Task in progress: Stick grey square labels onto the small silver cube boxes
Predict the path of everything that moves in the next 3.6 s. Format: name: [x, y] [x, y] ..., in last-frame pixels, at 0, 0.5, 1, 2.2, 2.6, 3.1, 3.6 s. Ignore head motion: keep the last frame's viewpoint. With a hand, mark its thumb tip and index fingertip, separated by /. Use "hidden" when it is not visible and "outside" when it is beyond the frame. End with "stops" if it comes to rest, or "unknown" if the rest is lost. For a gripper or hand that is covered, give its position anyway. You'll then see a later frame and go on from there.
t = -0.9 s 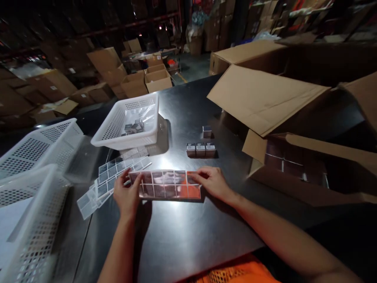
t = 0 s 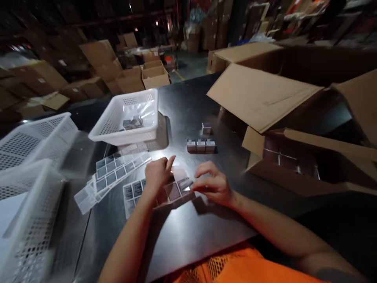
sheet of grey square labels: [159, 193] [166, 202] [166, 202] [166, 202] [166, 202] [166, 201] [166, 196]
small silver cube box: [191, 145] [188, 149] [193, 170] [198, 174] [193, 168] [178, 159] [183, 160]
grey square label: [185, 186] [186, 122] [210, 160] [199, 172] [194, 166] [178, 158] [183, 158]
grey square label: [188, 197] [191, 208] [191, 208] [191, 208] [191, 208] [189, 194] [191, 194]
left hand: [172, 159]/[167, 170] [176, 163]/[176, 167] [190, 178]/[186, 161] [195, 180]/[191, 166] [191, 176]/[185, 162] [181, 166]/[169, 155] [182, 168]/[174, 156]
right hand: [195, 188]/[192, 187] [191, 152]/[185, 131] [211, 166]/[216, 160] [201, 170]/[209, 155] [200, 171]/[211, 155] [189, 190]/[186, 185] [194, 188]/[191, 192]

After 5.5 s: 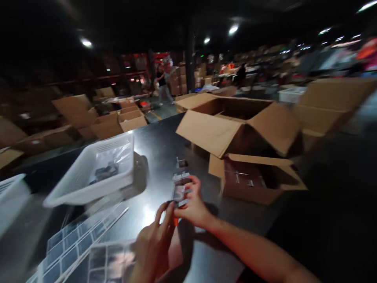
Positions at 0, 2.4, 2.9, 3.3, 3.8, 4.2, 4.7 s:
small silver cube box: [176, 206] [148, 181] [117, 134] [57, 159] [31, 189] outside [245, 268]
grey square label: [179, 193] [178, 156] [83, 84] hidden hidden outside [240, 265]
left hand: [161, 223]/[171, 206] [159, 178]/[148, 167] [128, 159]/[115, 120] [79, 180]/[58, 130] [49, 217]/[26, 158] unknown
right hand: [167, 214]/[181, 179] [183, 156]/[195, 147] [93, 86]/[148, 105] [37, 121]/[111, 115] outside/[94, 130] outside [240, 228]/[239, 235]

